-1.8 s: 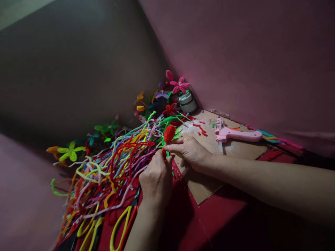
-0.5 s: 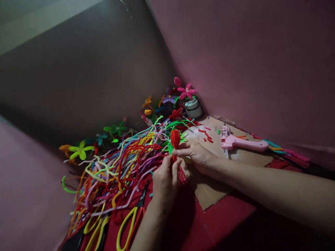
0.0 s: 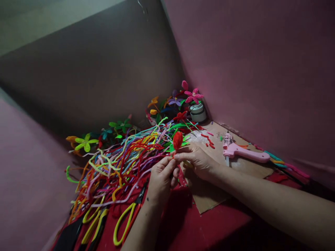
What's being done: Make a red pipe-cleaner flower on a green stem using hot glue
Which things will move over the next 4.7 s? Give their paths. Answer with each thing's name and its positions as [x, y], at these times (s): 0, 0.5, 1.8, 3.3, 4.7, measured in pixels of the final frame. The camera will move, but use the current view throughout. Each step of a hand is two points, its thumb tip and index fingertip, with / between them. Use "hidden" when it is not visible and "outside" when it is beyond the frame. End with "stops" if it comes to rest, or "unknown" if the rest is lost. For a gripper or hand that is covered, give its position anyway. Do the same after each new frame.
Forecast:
red pipe-cleaner flower on a wire stem: [177, 142] [179, 142] [179, 139] [170, 153] [167, 158]
left hand: [176, 159]/[177, 165] [177, 161]/[180, 168] [179, 159]/[184, 164] [160, 155]/[161, 156] [157, 157]/[159, 156]
right hand: [175, 158]/[175, 157] [175, 156]/[175, 157] [175, 156]/[176, 153] [172, 172]/[166, 169] [170, 178]/[170, 177]

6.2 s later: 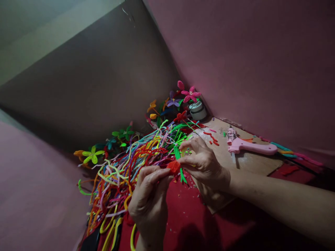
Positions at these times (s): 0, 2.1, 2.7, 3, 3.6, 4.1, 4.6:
red pipe-cleaner flower on a wire stem: [174, 167] [179, 144] [182, 145] stops
left hand: [169, 178]/[170, 174] [180, 165]/[182, 168] [182, 166]/[186, 172] [180, 169]/[182, 168] [179, 167]/[183, 173] [177, 168]/[179, 164] [179, 169]/[179, 164]

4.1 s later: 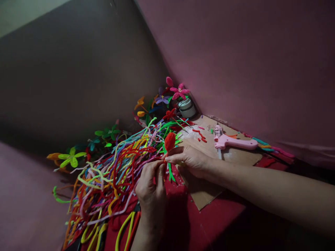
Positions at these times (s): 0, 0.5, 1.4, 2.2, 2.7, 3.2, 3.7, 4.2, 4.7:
left hand: [164, 168]/[166, 163] [166, 168]/[166, 164] [170, 168]/[166, 161] [165, 168]/[167, 170] [169, 169]/[170, 168] [164, 167]/[165, 175] [166, 167]/[170, 176] [168, 170]/[166, 164] [166, 170]/[168, 170]
right hand: [166, 162]/[166, 160] [167, 164]/[169, 161] [168, 159]/[169, 155] [165, 165]/[161, 161] [165, 163]/[166, 162] [162, 168]/[163, 167] [165, 166]/[166, 168] [166, 162]/[168, 159] [166, 166]/[167, 164]

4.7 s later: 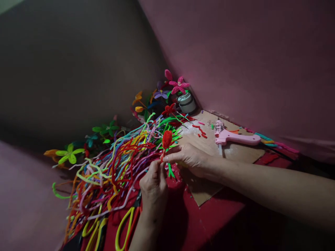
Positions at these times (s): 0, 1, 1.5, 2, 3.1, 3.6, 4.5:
left hand: [165, 166]/[167, 167] [170, 164]/[173, 169] [171, 167]/[171, 163] [168, 166]/[171, 167] [164, 164]/[166, 167] [167, 164]/[168, 162] [165, 167]/[162, 160]

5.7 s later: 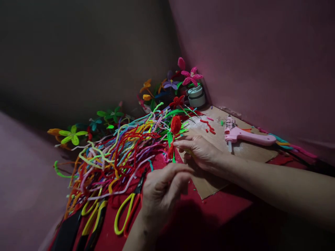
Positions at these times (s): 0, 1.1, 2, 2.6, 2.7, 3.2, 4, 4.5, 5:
red pipe-cleaner flower on a wire stem: [175, 127] [175, 130] [178, 126] [175, 128] [176, 129] [176, 131] [175, 134] [175, 130] [174, 130]
left hand: [185, 176]/[195, 173] [170, 154]/[172, 155] [162, 156]/[161, 160] [163, 172]/[162, 164] [176, 162]/[170, 152] [175, 155]/[177, 155] [171, 161]/[175, 170] [175, 154]/[177, 157] [173, 154]/[176, 159]
right hand: [173, 145]/[181, 147] [171, 152]/[171, 150] [173, 144]/[175, 143] [172, 148]/[174, 146] [172, 148]/[173, 146] [172, 148]/[172, 148] [174, 159]/[172, 157] [171, 150]/[173, 148] [170, 152]/[171, 151]

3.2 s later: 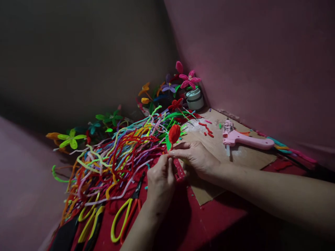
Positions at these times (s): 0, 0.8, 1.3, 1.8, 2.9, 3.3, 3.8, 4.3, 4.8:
red pipe-cleaner flower on a wire stem: [174, 135] [172, 139] [172, 135] [172, 134] [172, 134] [175, 137] [162, 134] [161, 137] [159, 138]
left hand: [172, 159]/[176, 160] [168, 167]/[172, 177] [173, 159]/[175, 162] [171, 160]/[174, 164] [169, 159]/[174, 164] [169, 162]/[171, 160] [159, 154]/[160, 160] [158, 159]/[160, 160] [158, 161]/[160, 164]
right hand: [170, 154]/[170, 153] [171, 166]/[169, 163] [169, 155]/[171, 153] [167, 158]/[169, 156] [170, 158]/[171, 159] [167, 158]/[170, 158] [153, 155]/[157, 153] [156, 160]/[157, 158] [156, 161]/[157, 160]

